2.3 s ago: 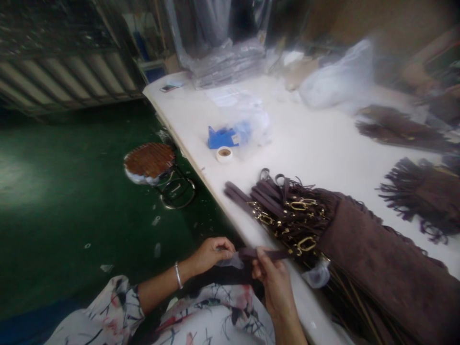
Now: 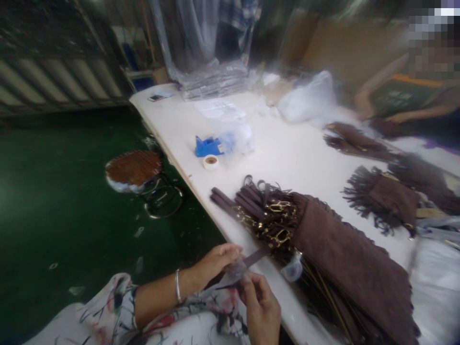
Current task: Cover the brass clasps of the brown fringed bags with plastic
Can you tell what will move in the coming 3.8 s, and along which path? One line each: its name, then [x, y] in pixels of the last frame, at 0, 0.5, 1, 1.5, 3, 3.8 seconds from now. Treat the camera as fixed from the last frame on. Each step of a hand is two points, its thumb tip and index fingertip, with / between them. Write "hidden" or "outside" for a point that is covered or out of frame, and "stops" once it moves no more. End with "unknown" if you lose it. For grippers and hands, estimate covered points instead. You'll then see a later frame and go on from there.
brown fringed suede bag with wrist strap: [351, 266] [347, 256] [347, 251] [346, 250] [352, 261] [350, 257]
long clear plastic sleeve: [229, 277] [243, 272] [242, 264] [233, 235] [267, 253] [255, 266]
left hand: [240, 253]/[244, 255] [253, 259]/[255, 269] [256, 254]/[257, 259] [243, 242]/[248, 245] [282, 236]/[280, 244] [268, 243]/[265, 243]
right hand: [247, 276]/[242, 281] [269, 258]/[267, 261] [268, 259]/[264, 262] [284, 252]/[283, 233] [277, 259]/[273, 258] [278, 253]/[275, 254]

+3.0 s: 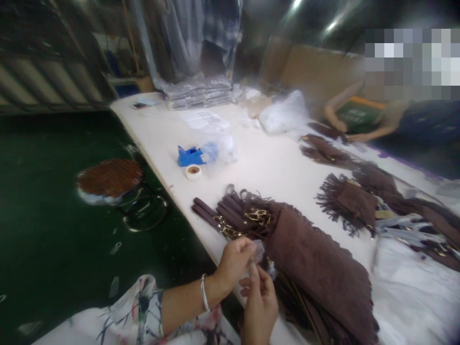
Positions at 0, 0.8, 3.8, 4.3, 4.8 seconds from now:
long clear plastic sleeve: [244, 264] [232, 278] [224, 297] [219, 298] [227, 269]
left hand: [258, 245]/[256, 254] [245, 254]/[243, 254] [253, 262]/[247, 258] [248, 262]/[246, 257] [244, 262]/[247, 260]

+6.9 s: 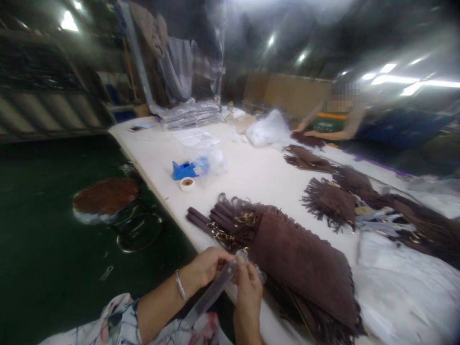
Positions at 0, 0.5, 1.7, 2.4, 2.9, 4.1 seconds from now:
brown fringed suede bag with wrist strap: [305, 264] [301, 258] [294, 258] [299, 262] [298, 262] [308, 262]
long clear plastic sleeve: [212, 292] [223, 301] [203, 292] [210, 280] [208, 283] [241, 251]
right hand: [241, 258]/[235, 262] [245, 262]/[238, 261] [332, 334]/[333, 331] [246, 263]/[246, 255] [245, 258]/[245, 262] [260, 264]/[255, 252]

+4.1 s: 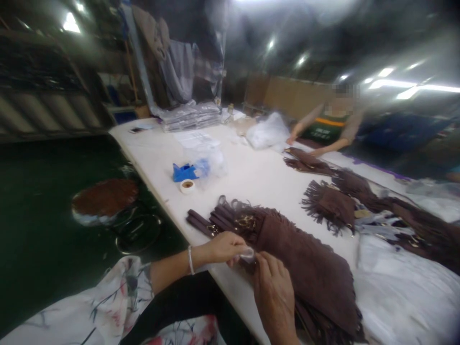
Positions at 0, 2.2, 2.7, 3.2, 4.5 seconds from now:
brown fringed suede bag with wrist strap: [308, 266] outside hidden hidden hidden
long clear plastic sleeve: [241, 255] outside hidden hidden hidden
right hand: [260, 268]/[254, 256] outside unknown

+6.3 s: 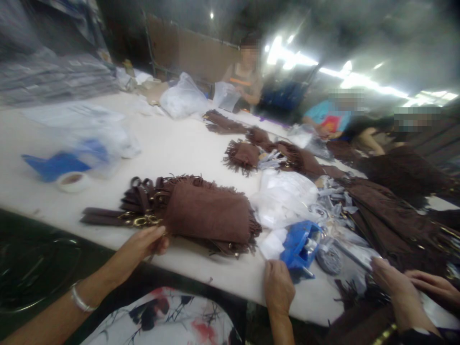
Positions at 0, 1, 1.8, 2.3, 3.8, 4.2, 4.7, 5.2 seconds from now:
small clear plastic pouch: hidden hidden [269, 268] [267, 257] [265, 299] [244, 310] [195, 292] [83, 247]
left hand: [167, 229]/[166, 241] [232, 296]/[237, 293] [257, 270]/[267, 263] [262, 268]/[270, 259] [260, 289]/[277, 273] [252, 308]/[246, 301] [202, 293]/[199, 294] [49, 254]/[71, 265]
right hand: [270, 263]/[269, 267] [252, 294]/[261, 276] [268, 299]/[270, 281] [265, 316]/[266, 300] [278, 308]/[275, 306] [261, 296]/[262, 308] [211, 282]/[212, 295] [94, 236]/[102, 235]

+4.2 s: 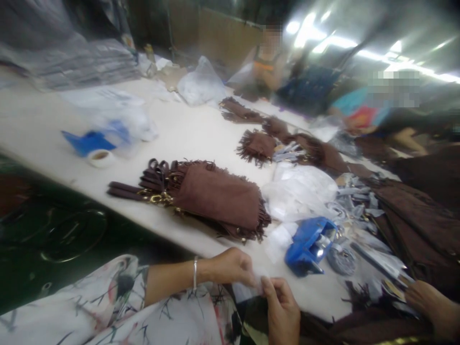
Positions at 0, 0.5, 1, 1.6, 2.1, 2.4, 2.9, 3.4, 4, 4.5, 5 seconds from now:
small clear plastic pouch: [248, 288] [203, 265] [109, 211] [63, 200] [66, 191] [105, 204] [126, 246] [148, 240] [151, 243] [147, 243] [152, 241]
left hand: [256, 287]/[250, 280] [209, 265]/[206, 266] [84, 212]/[100, 226] [47, 207]/[60, 216] [61, 202]/[69, 210] [95, 217]/[100, 219] [123, 246]/[128, 243] [137, 238]/[142, 245] [146, 244]/[150, 238] [145, 238]/[145, 238] [149, 242]/[148, 238]
right hand: [266, 279]/[265, 289] [218, 258]/[218, 270] [118, 203]/[124, 204] [85, 160]/[77, 151] [98, 203]/[120, 200] [105, 224]/[129, 212] [138, 244]/[145, 234] [154, 243]/[170, 232] [155, 245]/[172, 231] [152, 241]/[162, 233] [157, 241]/[174, 229]

